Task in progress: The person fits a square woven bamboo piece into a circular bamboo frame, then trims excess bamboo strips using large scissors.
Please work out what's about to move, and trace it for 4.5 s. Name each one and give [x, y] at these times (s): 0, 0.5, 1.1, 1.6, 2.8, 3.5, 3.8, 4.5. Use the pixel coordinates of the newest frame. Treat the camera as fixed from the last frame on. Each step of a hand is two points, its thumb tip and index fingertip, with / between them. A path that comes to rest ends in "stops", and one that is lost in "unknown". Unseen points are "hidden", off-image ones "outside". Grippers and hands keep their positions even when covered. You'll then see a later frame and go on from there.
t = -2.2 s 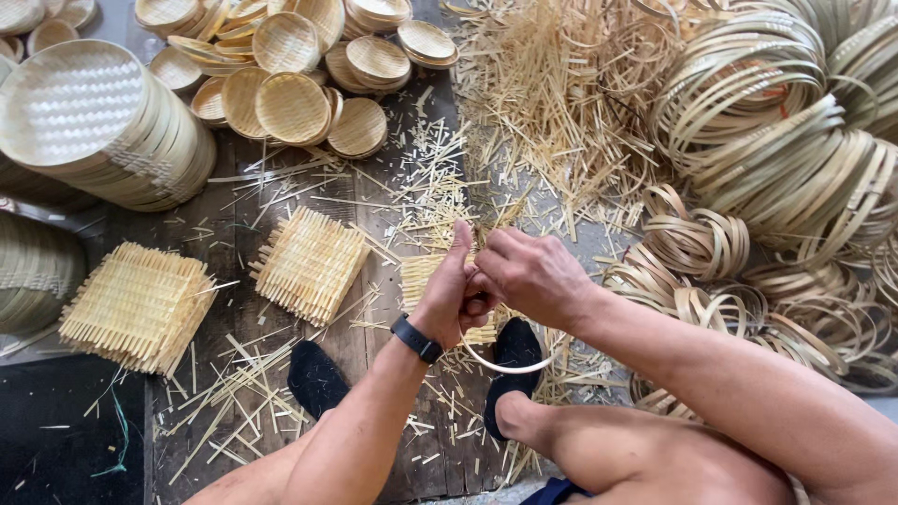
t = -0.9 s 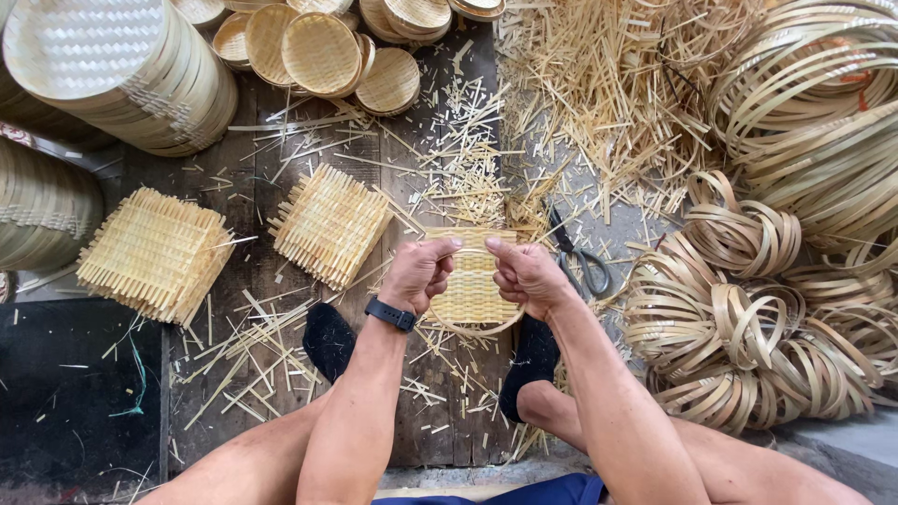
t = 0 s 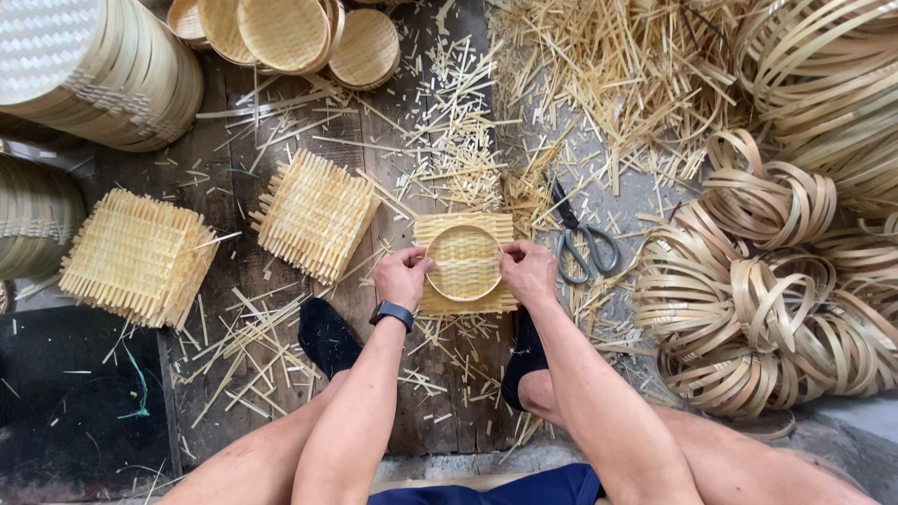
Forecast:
first square woven bamboo mat: [464, 262] [464, 262] [464, 262] [464, 262] [485, 207] [476, 212] [473, 214] [461, 232]
first circular bamboo frame: [463, 262] [462, 263] [463, 267] [466, 268] [475, 227] [467, 234] [466, 234] [457, 239]
left hand: [428, 263]/[422, 252] [428, 263]/[418, 257] [429, 257]/[421, 256] [439, 243]/[437, 231] [468, 184]/[468, 184] [464, 189]/[453, 186] [426, 202]/[415, 203] [429, 225]/[423, 215]
right hand: [501, 255]/[506, 251] [496, 254]/[501, 252] [496, 260]/[503, 256] [497, 256]/[502, 269] [460, 256]/[463, 262] [488, 193]/[496, 206] [441, 194]/[460, 202] [511, 153]/[518, 154]

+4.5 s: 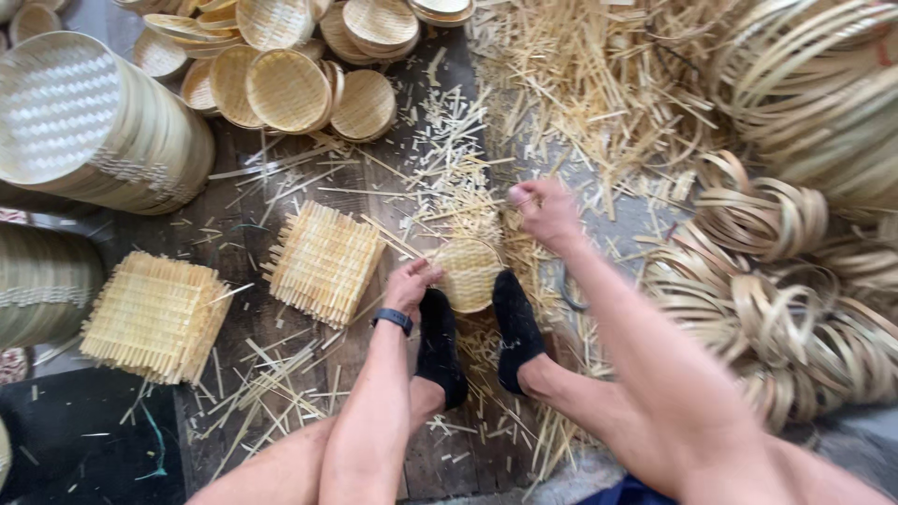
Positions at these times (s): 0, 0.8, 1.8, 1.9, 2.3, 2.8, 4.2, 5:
first square woven bamboo mat: [466, 272] [467, 280] [482, 266] [484, 266] [489, 269] [490, 277] [481, 279] [484, 281]
first circular bamboo frame: [466, 275] [472, 284] [483, 272] [485, 271] [489, 273] [491, 283] stops
large metal scissors: [568, 285] [564, 267] [552, 275] [551, 273] [550, 269] [543, 269] stops
round wooden mold with block handle: hidden [475, 285] [484, 273] [486, 273] [490, 275] [496, 281] [484, 285] [485, 285]
left hand: [437, 264]/[431, 254] [486, 303]/[472, 263] [496, 297]/[485, 259] [505, 296]/[491, 258] [497, 295]/[477, 257] [487, 300]/[501, 260] [493, 304]/[487, 265] [507, 304]/[500, 276]
right hand: [505, 195]/[513, 194] [569, 296]/[582, 278] [571, 289]/[583, 274] [565, 291]/[581, 272] [564, 288]/[582, 269] [567, 284]/[578, 270] [563, 283]/[576, 271] [565, 286]/[575, 277]

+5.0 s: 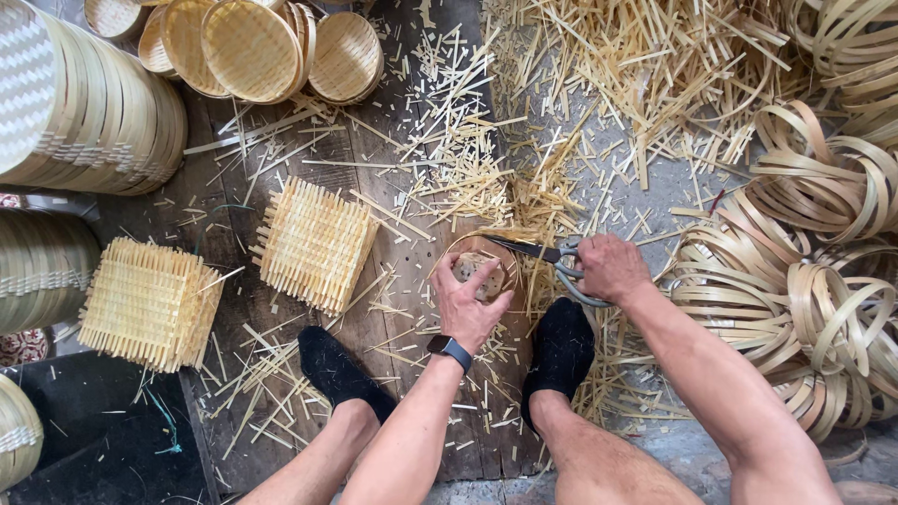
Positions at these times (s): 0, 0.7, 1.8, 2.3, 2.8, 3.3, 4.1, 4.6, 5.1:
first square woven bamboo mat: [477, 269] [482, 271] [486, 285] [488, 273] [496, 282] [484, 269] [476, 284] [472, 263] [476, 255]
first circular bamboo frame: [477, 271] [482, 271] [486, 285] [488, 270] [496, 280] [484, 269] [476, 284] [472, 263] [476, 255]
large metal scissors: [550, 255] [556, 253] [605, 217] stops
round wooden mold with block handle: [478, 274] [482, 273] [488, 288] [490, 299] [489, 304] [486, 288] [476, 288] [489, 286] [486, 275]
left hand: [503, 296]/[495, 264] [496, 300]/[502, 280] [475, 254]/[471, 247] [473, 283]/[473, 263] [472, 295]/[470, 268] [457, 299]/[458, 273] [460, 308]/[467, 304] [460, 276]/[460, 266] [448, 247]/[451, 249]
right hand: [576, 269]/[589, 258] [566, 274]/[594, 255] [561, 269]/[575, 239] [515, 287]/[511, 269] [520, 288]/[514, 274] [526, 278]/[521, 271] [507, 299]/[514, 299] [474, 303]/[482, 286] [466, 297]/[489, 294]

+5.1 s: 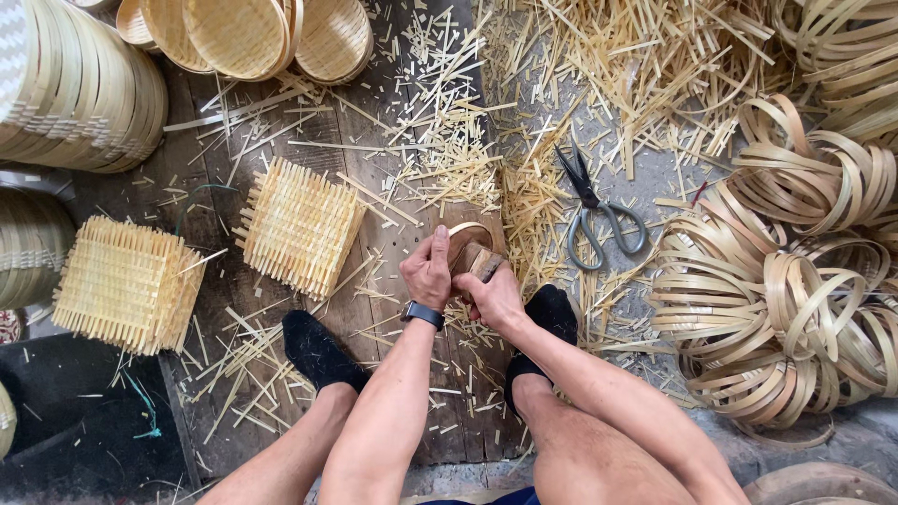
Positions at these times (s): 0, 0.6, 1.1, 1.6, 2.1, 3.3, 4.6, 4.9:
first square woven bamboo mat: [467, 244] [309, 88] [323, 34] stops
first circular bamboo frame: [467, 244] [309, 88] [323, 34] stops
round wooden mold with block handle: [477, 258] [529, 249] [460, 266] [442, 271] [446, 258] hidden hidden hidden
second square woven bamboo mat: [299, 226] [299, 226] [299, 226] [295, 221] [294, 219] [454, 252] [461, 259] [461, 259]
second circular bamboo frame: hidden hidden hidden hidden hidden hidden outside [897, 404]
left hand: [439, 230]/[441, 233] [314, 170]/[331, 169] [432, 257]/[426, 248] [326, 264]/[292, 231] [300, 264]/[287, 236] [421, 266]/[408, 250] [467, 297]/[461, 271] [711, 465]/[734, 421]
right hand: [457, 279]/[480, 277] [526, 263]/[526, 268] [494, 259]/[478, 272] [473, 277]/[469, 270] [490, 266]/[489, 257] [546, 248]/[557, 237] outside outside

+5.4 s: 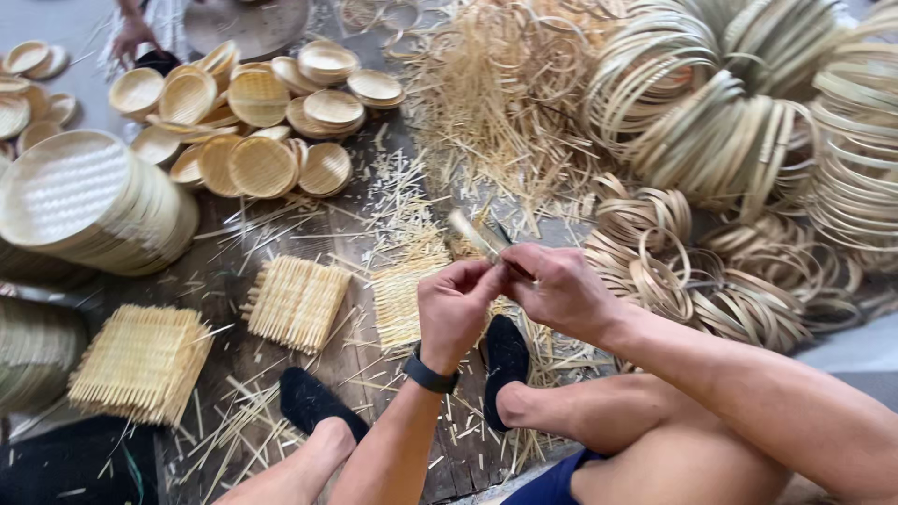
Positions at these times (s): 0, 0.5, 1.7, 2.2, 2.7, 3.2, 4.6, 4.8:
second circular bamboo frame: [477, 236] [488, 340] [428, 298] [414, 301] [410, 306] stops
left hand: [495, 270]/[495, 266] [419, 237]/[434, 299] [389, 259]/[388, 277] [383, 299]/[379, 299] [381, 311]/[374, 312] [383, 312]/[378, 320] [378, 306]/[374, 315] [379, 305]/[374, 311]
right hand: [495, 281]/[500, 259] [457, 292]/[449, 281] [447, 244]/[460, 267] [440, 285]/[446, 282] [438, 294]/[443, 290] [439, 296]/[447, 298] [435, 295]/[440, 293] [436, 293]/[440, 290]

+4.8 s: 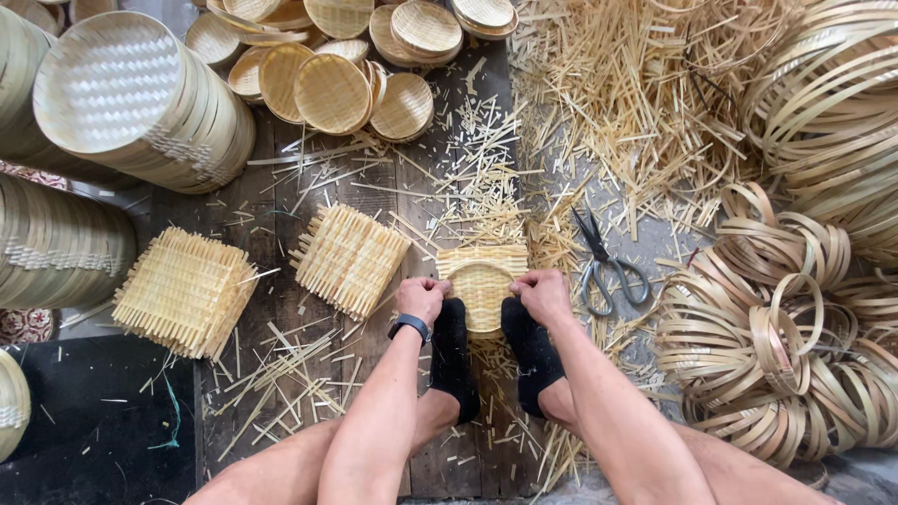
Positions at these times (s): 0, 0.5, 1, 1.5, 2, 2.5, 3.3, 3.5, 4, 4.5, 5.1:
large metal scissors: [603, 261] [603, 261] [603, 261] [603, 261] [603, 261] [594, 264] [575, 307] [562, 302] [555, 291] stops
round wooden mold with block handle: hidden hidden [575, 355] [575, 355] [575, 355] [467, 299] [493, 287] [493, 289] [501, 291] [502, 298] [500, 298]
second square woven bamboo mat: [481, 285] [497, 288] [490, 284] [491, 282] [490, 277] [486, 289] [516, 266] [513, 267] [524, 269] stops
second circular bamboo frame: [481, 296] [493, 297] [484, 292] [486, 297] [482, 280] [472, 298] [501, 282] [498, 283] [508, 285] stops
left hand: [446, 284]/[440, 290] [491, 257]/[488, 256] [478, 254]/[478, 254] [484, 256]/[481, 260] [480, 277]/[477, 254] [476, 335]/[462, 306] [518, 302]/[480, 261] [515, 303]/[486, 267] [520, 304]/[498, 264] [512, 312]/[511, 268] [508, 315]/[517, 273]
right hand: [514, 286]/[518, 282] [480, 327]/[478, 341] [475, 327]/[476, 345] [504, 266]/[515, 284] [605, 243]/[624, 245] [596, 301]/[617, 280] [567, 322]/[593, 320] [565, 323]/[589, 303] [577, 306]/[591, 292] [572, 308]/[587, 293] [581, 303]/[590, 296]

